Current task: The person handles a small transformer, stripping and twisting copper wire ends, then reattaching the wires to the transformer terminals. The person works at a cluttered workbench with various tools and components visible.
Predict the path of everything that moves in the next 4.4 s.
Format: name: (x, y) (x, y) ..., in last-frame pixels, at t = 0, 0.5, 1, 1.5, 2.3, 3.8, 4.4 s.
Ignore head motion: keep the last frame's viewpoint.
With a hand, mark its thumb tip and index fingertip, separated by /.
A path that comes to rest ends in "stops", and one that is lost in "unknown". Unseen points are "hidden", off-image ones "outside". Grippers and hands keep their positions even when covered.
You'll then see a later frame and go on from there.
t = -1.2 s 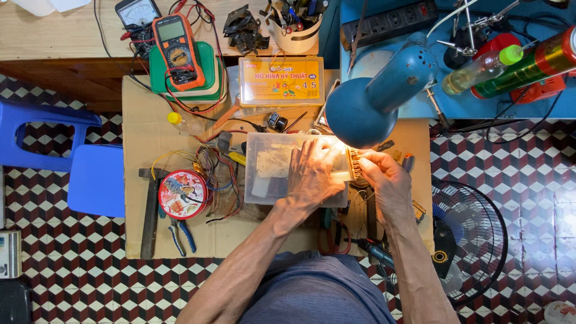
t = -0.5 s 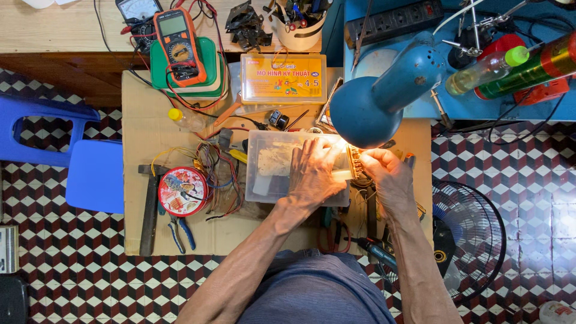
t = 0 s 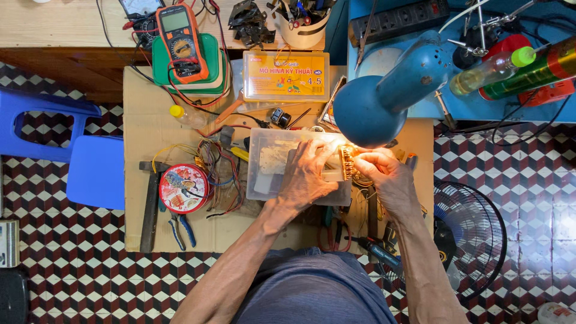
small copper-wound transformer with wire leads: (333, 164) (332, 165) (333, 166) (331, 165) (332, 164) (312, 167) (310, 167)
left hand: (334, 185)/(338, 142) (333, 185)/(339, 144) (332, 185)/(337, 145) (332, 184)/(338, 145) (332, 183)/(336, 143) (313, 187)/(305, 144) (298, 190)/(286, 152)
right hand: (359, 163)/(356, 158) (357, 163)/(354, 158) (356, 163)/(355, 163) (356, 163)/(353, 158) (356, 159)/(361, 165) (327, 174)/(330, 155) (337, 176)/(339, 160)

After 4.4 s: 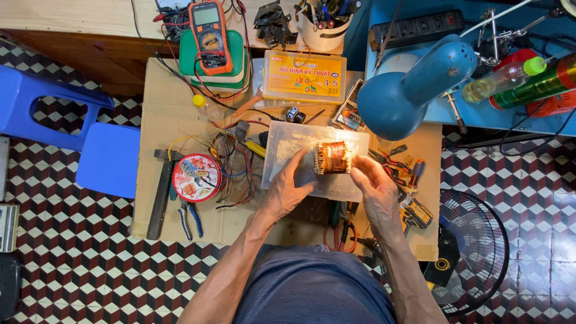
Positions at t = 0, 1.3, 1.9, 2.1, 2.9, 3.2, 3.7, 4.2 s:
small copper-wound transformer with wire leads: (332, 157) (327, 170) (314, 158) (305, 170) (302, 219) stops
left hand: (314, 184)/(306, 146) (323, 191)/(323, 156) (280, 171)/(282, 157) (255, 170)/(270, 153) (223, 204)/(235, 180) (245, 209)/(262, 173) (264, 192)/(241, 162) (245, 209)/(156, 162)
right hand: (354, 171)/(356, 157) (336, 194)/(357, 150) (311, 172)/(325, 139) (309, 180)/(312, 134) (288, 221)/(258, 185) (291, 174)/(293, 172) (281, 193)/(282, 155) (285, 208)/(303, 140)

